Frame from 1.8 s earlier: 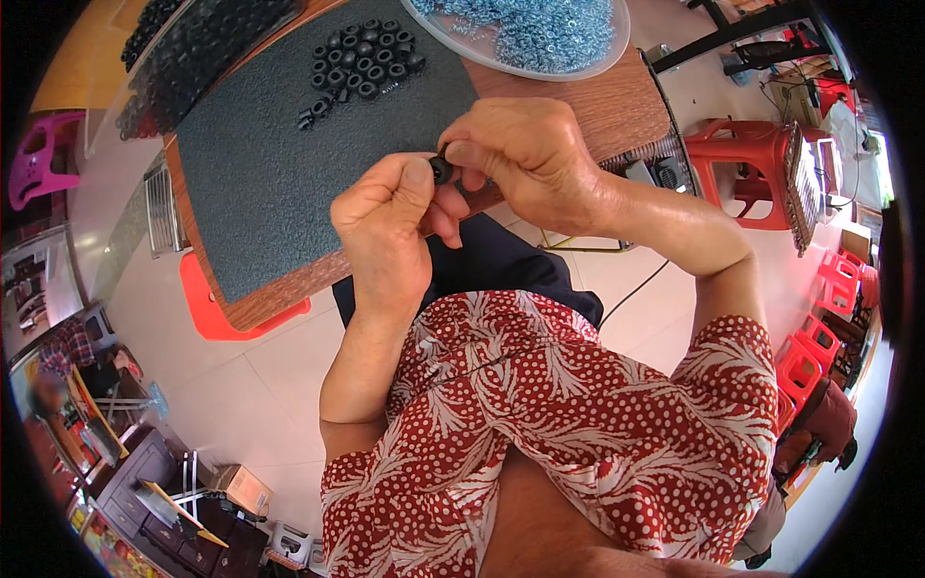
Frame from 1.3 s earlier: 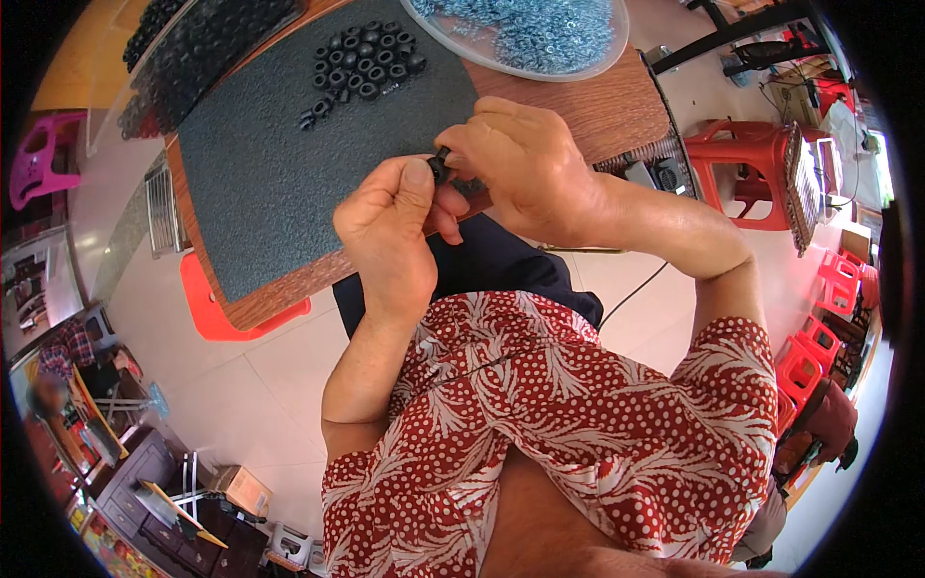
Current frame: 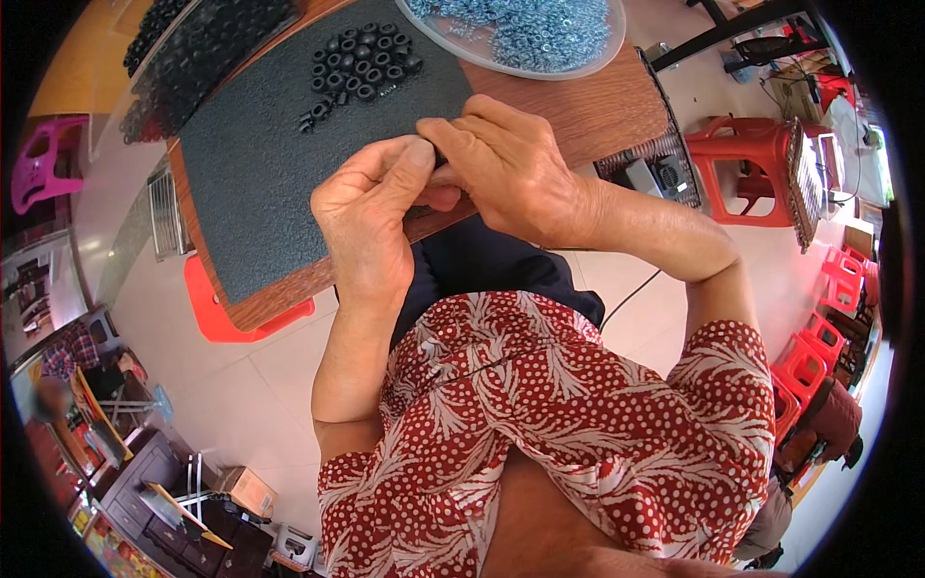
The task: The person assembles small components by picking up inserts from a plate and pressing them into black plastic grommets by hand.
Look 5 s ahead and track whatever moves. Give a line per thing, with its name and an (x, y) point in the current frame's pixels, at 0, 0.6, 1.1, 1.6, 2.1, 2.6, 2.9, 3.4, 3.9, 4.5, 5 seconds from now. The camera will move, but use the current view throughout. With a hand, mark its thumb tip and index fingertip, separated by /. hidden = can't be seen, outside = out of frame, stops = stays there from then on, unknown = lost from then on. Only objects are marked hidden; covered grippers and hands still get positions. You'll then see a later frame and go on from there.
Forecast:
black plastic grommet: (437, 156) (441, 167) (445, 175) (454, 185) (444, 169) (456, 178) (462, 156) (473, 119) hidden hidden hidden
small bluish metal spring: hidden hidden hidden hidden hidden hidden hidden (378, 99) (378, 99) (384, 110) (389, 119)
left hand: (416, 145)/(431, 144) (413, 150)/(433, 151) (422, 169)/(452, 172) (428, 173)/(458, 174) (419, 164)/(443, 156) (454, 174)/(468, 168) (467, 174)/(478, 173) (379, 182)/(398, 184) (362, 191)/(356, 179) (311, 171)/(303, 160) (305, 127)/(297, 111)
right hand: (451, 180)/(441, 134) (435, 188)/(463, 160) (458, 186)/(488, 165) (463, 194)/(492, 173) (456, 191)/(485, 168) (481, 201)/(503, 183) (482, 208)/(509, 186) (476, 150)/(505, 128) outside (416, 102)/(420, 93) (414, 124)/(415, 112)

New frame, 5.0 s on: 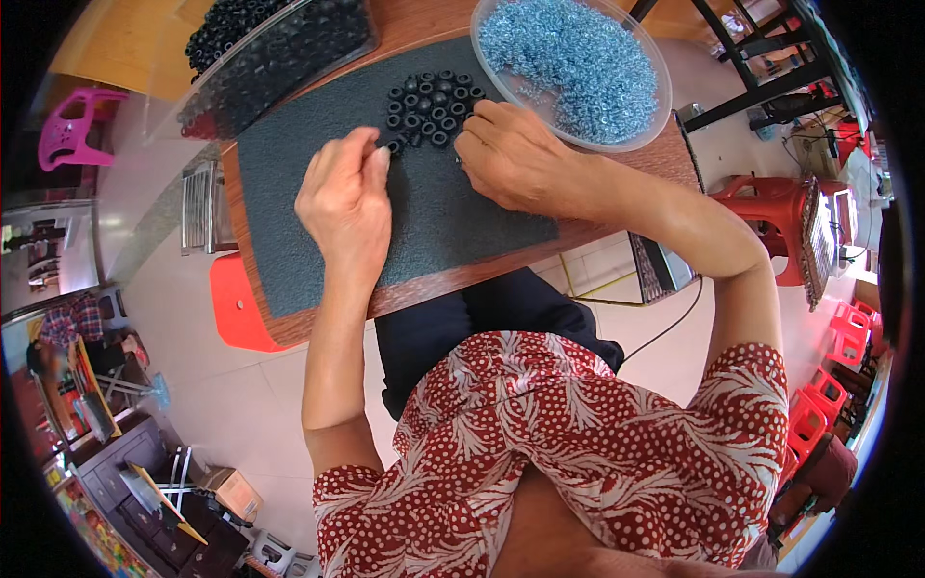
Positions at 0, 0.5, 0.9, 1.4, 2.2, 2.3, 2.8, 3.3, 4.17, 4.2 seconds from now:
black plastic grommet: (395, 147) (401, 144) (407, 142) (445, 174) (439, 181) (440, 185) (450, 207) (436, 199) (399, 219) (400, 220)
small bluish metal spring: (458, 159) (477, 158) (476, 149) (448, 168) hidden hidden hidden hidden (399, 217) (400, 218)
left hand: (381, 153)/(376, 137) (410, 123)/(401, 109) (401, 138)/(399, 123) (433, 175)/(435, 161) (427, 178)/(428, 159) (431, 181)/(430, 161) (438, 201)/(450, 185) (416, 194)/(433, 178) (380, 217)/(400, 202) (380, 218)/(401, 203)
right hand: (479, 166)/(482, 156) (494, 168)/(504, 155) (492, 162)/(503, 152) (464, 177)/(475, 166) (463, 188)/(474, 180) (464, 190)/(476, 185) (472, 203)/(470, 187) (480, 200)/(449, 188) (386, 165)/(383, 151) (387, 166)/(384, 153)

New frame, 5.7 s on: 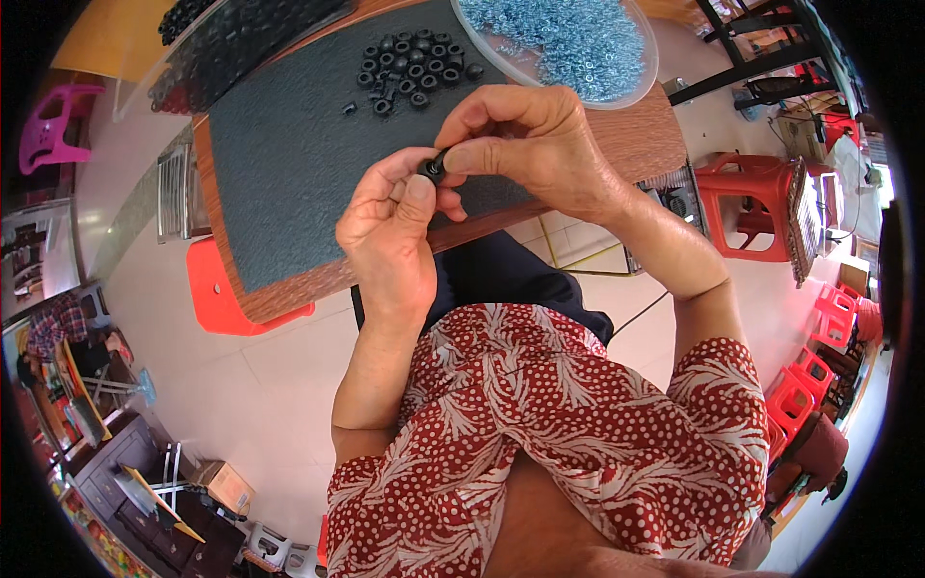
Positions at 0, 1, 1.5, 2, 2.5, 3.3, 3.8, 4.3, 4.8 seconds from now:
black plastic grommet: (431, 171) (447, 163) (452, 160) (461, 168) (466, 166) (479, 171) (476, 164) (481, 175) (486, 185)
small black plastic insert: (441, 158) (456, 151) (461, 149) (471, 155) (479, 156) hidden hidden (489, 166) hidden
left hand: (425, 174)/(429, 150) (445, 163)/(448, 146) (453, 161)/(452, 145) (452, 164)/(458, 150) (456, 162)/(461, 149) (466, 162)/(473, 161) (459, 155)/(470, 151) (460, 168)/(484, 173) (473, 173)/(493, 178)
right hand: (455, 157)/(454, 151) (467, 150)/(470, 150) (476, 147)/(472, 144) (481, 150)/(478, 148) (486, 157)/(495, 150) (496, 173)/(500, 155) (471, 189)/(499, 165) (486, 190)/(512, 174) (494, 208)/(517, 187)

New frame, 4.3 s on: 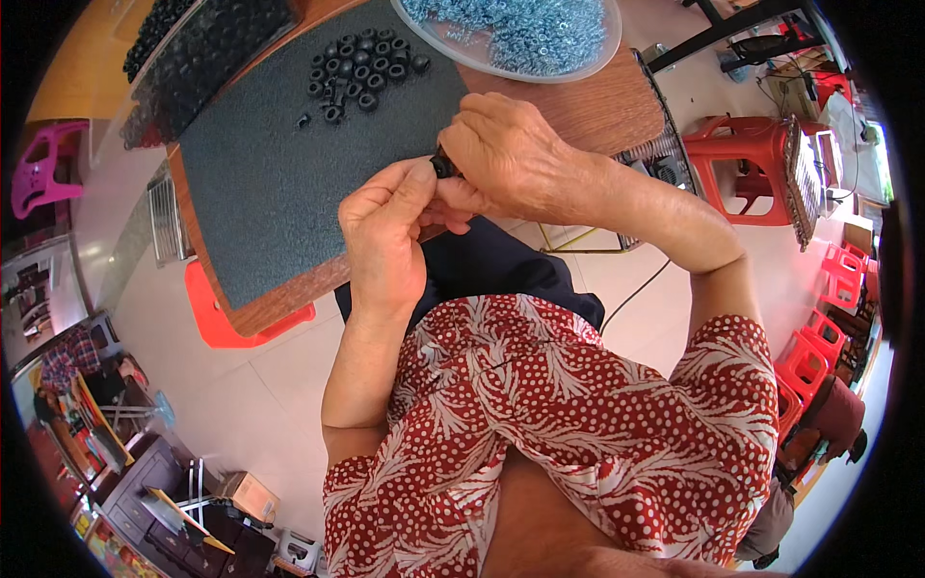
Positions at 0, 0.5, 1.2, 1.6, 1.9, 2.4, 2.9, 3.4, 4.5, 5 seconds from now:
left hand: (415, 161)/(444, 164) (430, 166)/(454, 168) (430, 163)/(446, 162) (431, 164)/(448, 159) (427, 168)/(445, 155) (441, 175)/(452, 163) (446, 172)/(458, 166) (440, 174)/(456, 171) (422, 157)/(445, 153) (423, 174)/(433, 160)
right hand: (449, 181)/(474, 160) (461, 198)/(482, 174) (450, 184)/(470, 164) (458, 190)/(472, 165) (461, 190)/(473, 163) (472, 194)/(483, 168) (470, 195)/(482, 171) (468, 204)/(483, 179) (459, 188)/(477, 168) (461, 197)/(471, 182)

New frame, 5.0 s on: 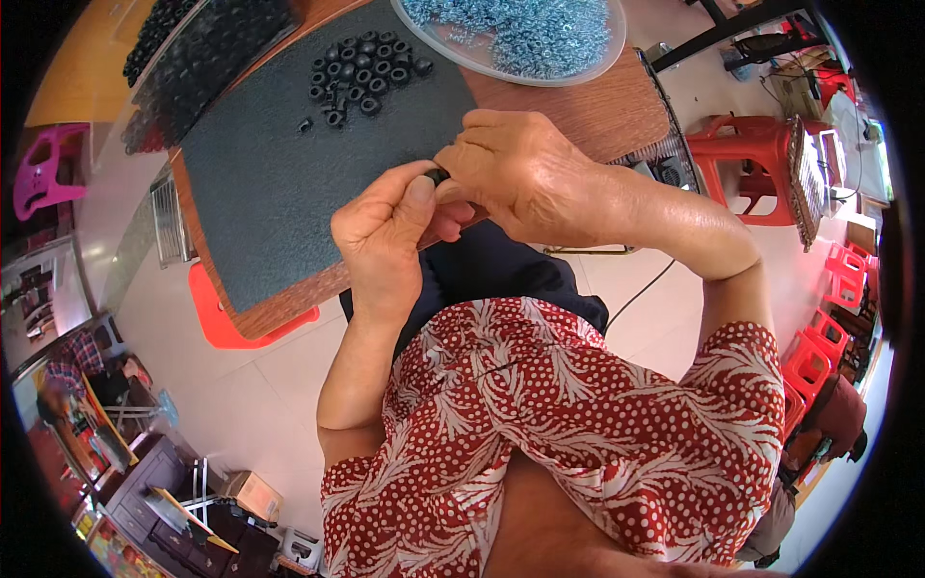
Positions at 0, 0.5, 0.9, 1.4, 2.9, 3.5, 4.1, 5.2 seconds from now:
black plastic grommet: (435, 178) (465, 204) (476, 213) (430, 190) hidden hidden hidden hidden
black plastic grommet: hidden hidden hidden hidden hidden (339, 163) hidden (346, 186)
left hand: (426, 176)/(436, 161) (466, 200)/(472, 187) (486, 212)/(485, 194) (419, 186)/(436, 184) (320, 108)/(308, 87) (325, 163)/(326, 133) (346, 191)/(352, 165) (341, 190)/(341, 171)
right hand: (466, 199)/(476, 184) (480, 235)/(457, 206) (483, 241)/(475, 216) (442, 204)/(418, 175) (418, 14)/outside (371, 157)/(339, 139) (392, 190)/(363, 183) (405, 157)/(399, 147)

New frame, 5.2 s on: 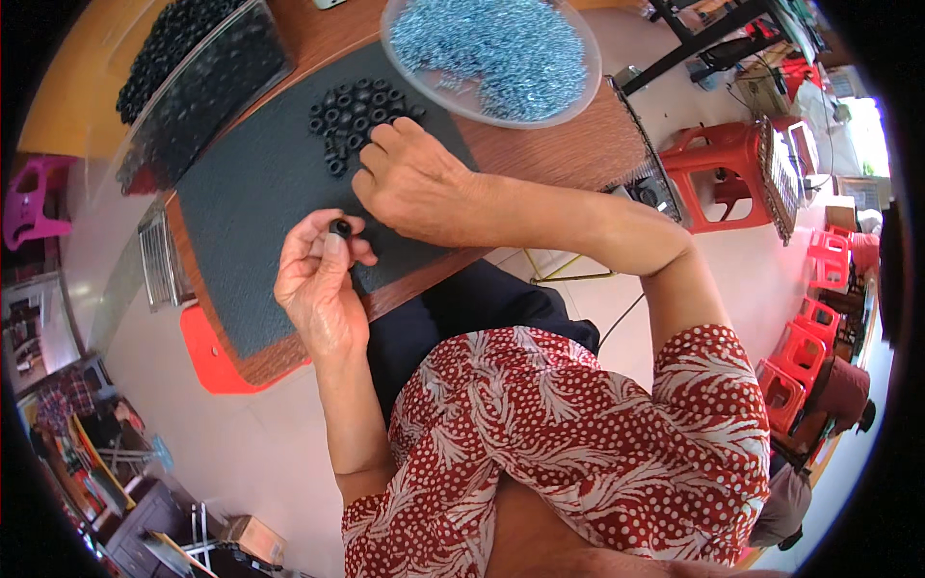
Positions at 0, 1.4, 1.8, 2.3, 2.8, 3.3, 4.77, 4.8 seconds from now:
black plastic grommet: (340, 228) (381, 220) (367, 232) (350, 246) (376, 226) (386, 221) (408, 218) (409, 218)
small bluish metal spring: hidden (387, 216) (370, 228) (352, 242) hidden hidden hidden hidden
small black plastic insert: (300, 176) (300, 176) (300, 176) (359, 201) (376, 227) (388, 223) (421, 217) (422, 218)
left hand: (335, 233)/(333, 214) (380, 225)/(375, 202) (381, 238)/(385, 216) (340, 251)/(350, 229) (367, 231)/(373, 211) (380, 226)/(381, 207) (408, 223)/(405, 200) (409, 223)/(406, 200)
right hand: (392, 199)/(387, 189) (407, 226)/(420, 213) (394, 228)/(416, 219) (374, 196)/(378, 183) (403, 222)/(406, 203) (413, 223)/(414, 205) (438, 219)/(437, 207) (438, 220)/(438, 207)

